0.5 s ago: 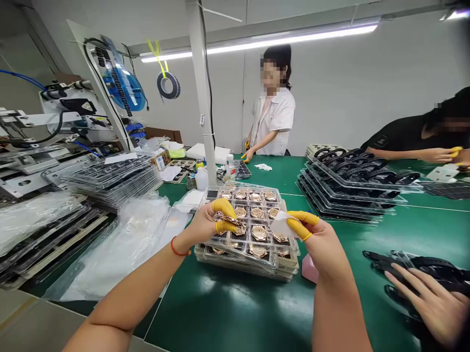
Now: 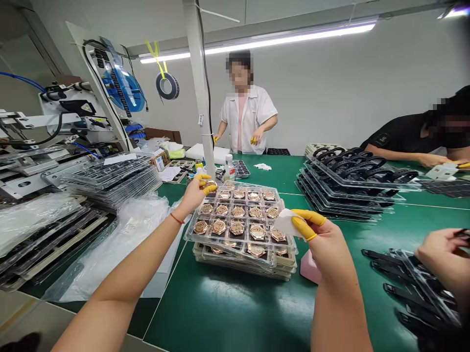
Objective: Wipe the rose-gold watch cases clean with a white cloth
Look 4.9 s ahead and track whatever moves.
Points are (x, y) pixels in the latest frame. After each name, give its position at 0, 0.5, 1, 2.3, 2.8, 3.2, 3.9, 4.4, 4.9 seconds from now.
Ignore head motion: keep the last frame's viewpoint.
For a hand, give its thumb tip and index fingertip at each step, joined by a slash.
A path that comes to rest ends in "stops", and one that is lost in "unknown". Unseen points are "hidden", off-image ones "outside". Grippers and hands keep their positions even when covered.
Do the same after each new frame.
white cloth: (287, 222) (301, 218) (279, 224) (294, 215) (282, 227) (317, 218) (315, 215) (305, 214) (293, 211)
rose-gold watch case: (209, 185) hidden hidden hidden (213, 194) stops
rose-gold watch case: (225, 195) (225, 194) (231, 207) hidden (226, 195) stops
rose-gold watch case: (239, 195) (239, 195) (239, 195) (238, 193) (255, 217) (240, 195) hidden hidden hidden
rose-gold watch case: (254, 196) (254, 196) (254, 196) (254, 196) (254, 196) (254, 196) (254, 195) (283, 213) (283, 221)
left hand: (217, 189)/(214, 182) (227, 194)/(228, 190) (239, 212)/(234, 210) (247, 197)/(242, 194) (269, 228)/(261, 222) (244, 188)/(242, 189) (259, 196)/(256, 192) (288, 219)/(284, 214) (292, 227)/(288, 223)
right hand: (290, 217)/(288, 213) (305, 211)/(302, 208) (283, 218)/(279, 214) (299, 212)/(297, 208) (286, 221)/(283, 217) (324, 212)/(323, 207) (323, 210)/(319, 206) (312, 210)/(308, 205) (294, 211)/(290, 206)

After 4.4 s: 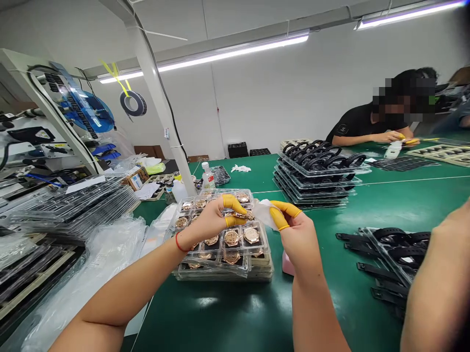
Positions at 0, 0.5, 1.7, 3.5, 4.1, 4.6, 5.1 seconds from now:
white cloth: (264, 212) (254, 211) (235, 218) hidden (302, 225) (311, 220) (270, 214)
rose-gold watch case: (242, 215) (243, 223) (236, 225) (209, 251) (227, 198) hidden hidden
rose-gold watch case: (243, 198) (243, 198) (243, 198) (243, 198) (243, 198) (243, 198) (250, 213)
left hand: (248, 221)/(245, 216) (253, 227)/(250, 224) (243, 227)/(239, 229) (217, 256)/(224, 249) (232, 193)/(229, 191) (249, 193)/(247, 190) (261, 216)/(253, 212)
right hand: (268, 208)/(267, 203) (254, 211)/(251, 206) (240, 219)/(237, 213) unknown

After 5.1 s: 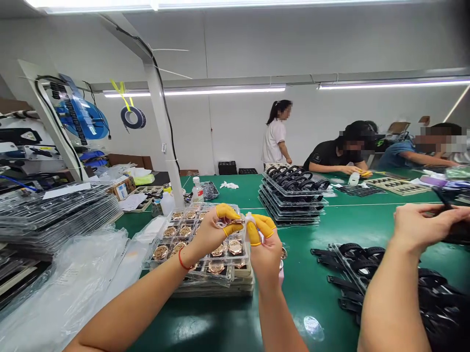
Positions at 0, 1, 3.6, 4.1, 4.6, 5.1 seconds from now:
white cloth: (251, 223) (256, 238) hidden (114, 333) hidden hidden
clear tray of watch cases: (201, 238) (201, 238) outside outside outside outside
pile of clear plastic bags: (70, 282) (70, 282) (70, 282) (70, 282) (58, 315) (51, 321)
rose-gold watch case: (235, 222) (240, 236) hidden hidden hidden hidden
left hand: (244, 225)/(238, 222) (242, 238)/(244, 248) outside outside unknown
right hand: (248, 224)/(245, 218) (254, 234)/(252, 230) unknown

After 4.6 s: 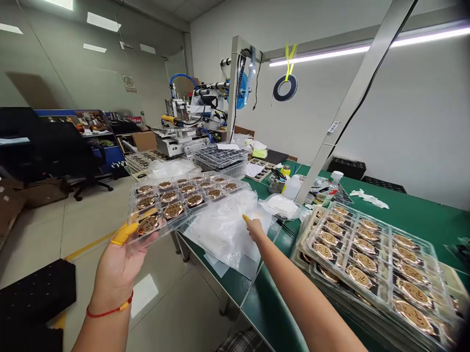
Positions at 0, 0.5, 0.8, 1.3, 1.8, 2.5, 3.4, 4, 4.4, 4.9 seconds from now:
white cloth: hidden hidden hidden hidden hidden (334, 312) outside outside outside outside
clear tray of watch cases: (187, 194) (175, 195) (178, 199) (205, 212) (207, 215) (217, 213) (243, 216) stops
pile of clear plastic bags: (224, 225) (218, 225) (234, 225) (251, 230) (255, 229) (262, 229) stops
rose-gold watch case: (323, 251) (323, 251) (323, 251) (323, 251) (323, 251) (323, 251) (325, 250) (404, 284) (447, 322) (451, 320)
left hand: (140, 227)/(141, 214) (121, 239)/(128, 215) (136, 237)/(140, 217) (193, 240)/(189, 233) (195, 240)/(186, 233) (213, 238)/(207, 227) (338, 258)/(335, 254) (455, 305)/(445, 297) (455, 307)/(466, 314) (467, 314)/outside
right hand: (244, 216)/(247, 217) (239, 211)/(241, 212) (252, 214)/(255, 215) (268, 220)/(272, 219) unknown

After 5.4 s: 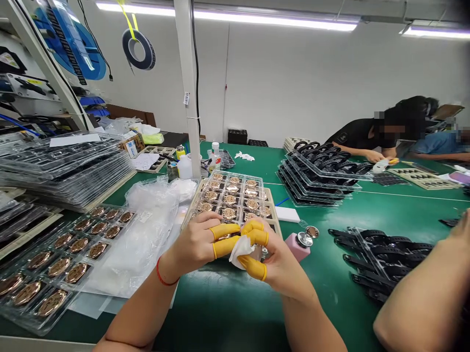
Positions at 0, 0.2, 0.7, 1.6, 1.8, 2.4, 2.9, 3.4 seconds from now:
white cloth: (243, 250) (244, 254) (256, 272) (234, 241) (242, 245) (235, 254) (250, 257) (247, 229)
rose-gold watch case: (239, 244) (236, 245) (233, 256) (224, 249) hidden hidden hidden hidden
right hand: (236, 254)/(241, 253) (237, 259)/(241, 259) (241, 265)/(237, 255) (225, 238)/(224, 224) (227, 245)/(226, 239) (219, 258)/(224, 238) (224, 257)/(221, 241) (238, 222)/(231, 226)

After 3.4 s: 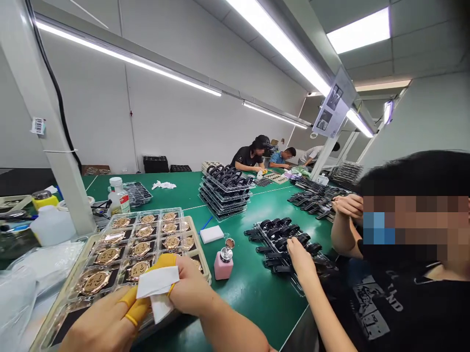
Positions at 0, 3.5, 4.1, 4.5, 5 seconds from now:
white cloth: (158, 286) (160, 318) (163, 316) (170, 308) (169, 315)
rose-gold watch case: hidden (134, 319) (128, 341) (137, 348) (140, 318)
left hand: (138, 309)/(155, 307) (191, 265)/(189, 247) (114, 330)/(132, 318) (118, 346)/(142, 325) (142, 312)/(147, 300)
right hand: (142, 284)/(134, 296) (138, 331)/(128, 307) (143, 327)/(139, 323) (157, 306)/(151, 300) (155, 311)/(149, 305)

